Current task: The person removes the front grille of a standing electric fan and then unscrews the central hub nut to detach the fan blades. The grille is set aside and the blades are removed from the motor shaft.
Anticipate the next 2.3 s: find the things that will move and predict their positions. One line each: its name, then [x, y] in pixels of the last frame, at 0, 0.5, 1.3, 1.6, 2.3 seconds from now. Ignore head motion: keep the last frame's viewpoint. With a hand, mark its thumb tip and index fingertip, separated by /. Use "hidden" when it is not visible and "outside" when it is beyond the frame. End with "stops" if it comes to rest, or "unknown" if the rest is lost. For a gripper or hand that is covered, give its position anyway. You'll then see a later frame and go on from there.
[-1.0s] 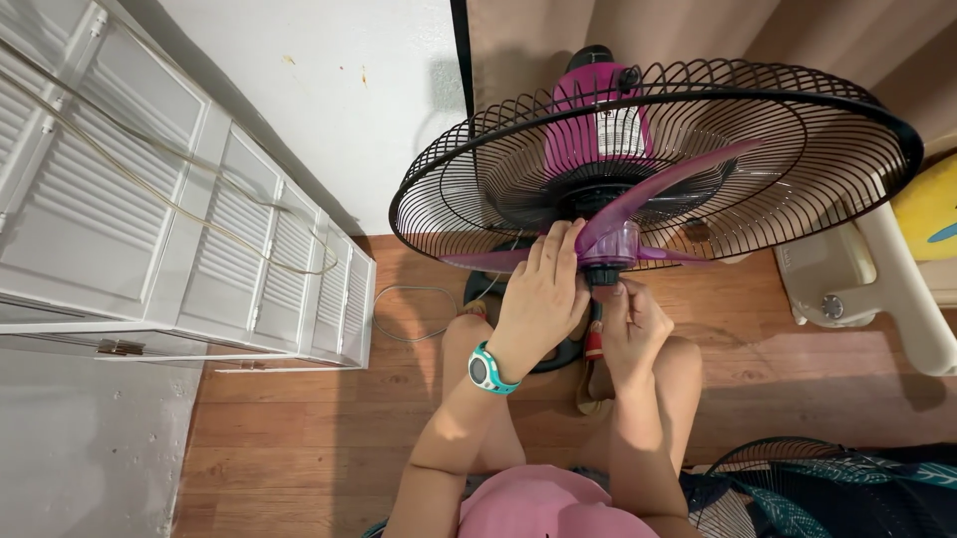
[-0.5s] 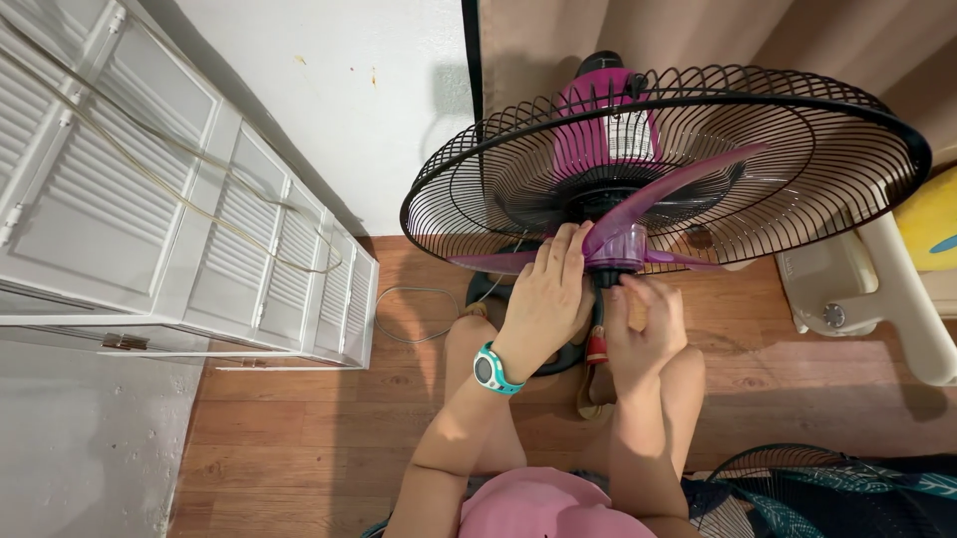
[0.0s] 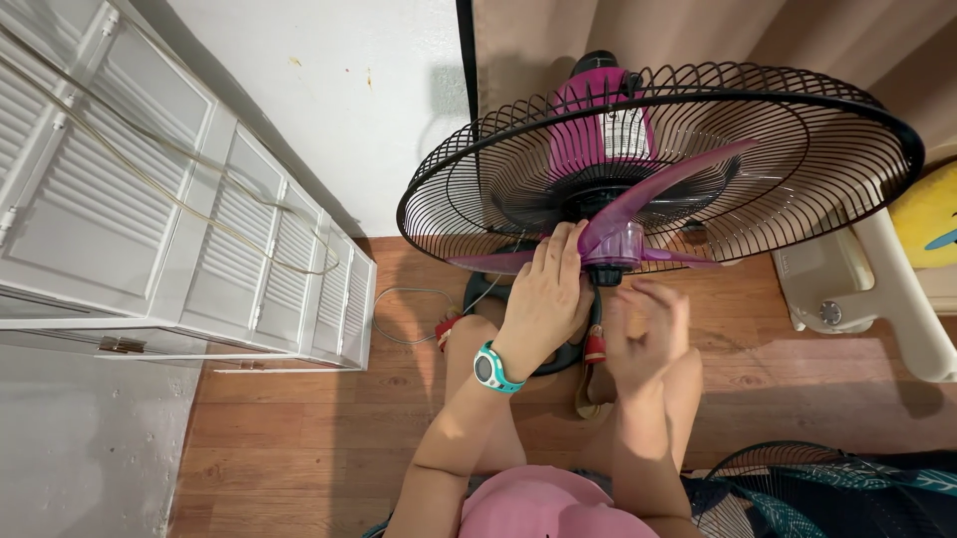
right hand: [619, 297]/[624, 292] [620, 285]/[624, 282] [602, 294]/[605, 288] [613, 307]/[625, 290] [621, 290]/[620, 299]

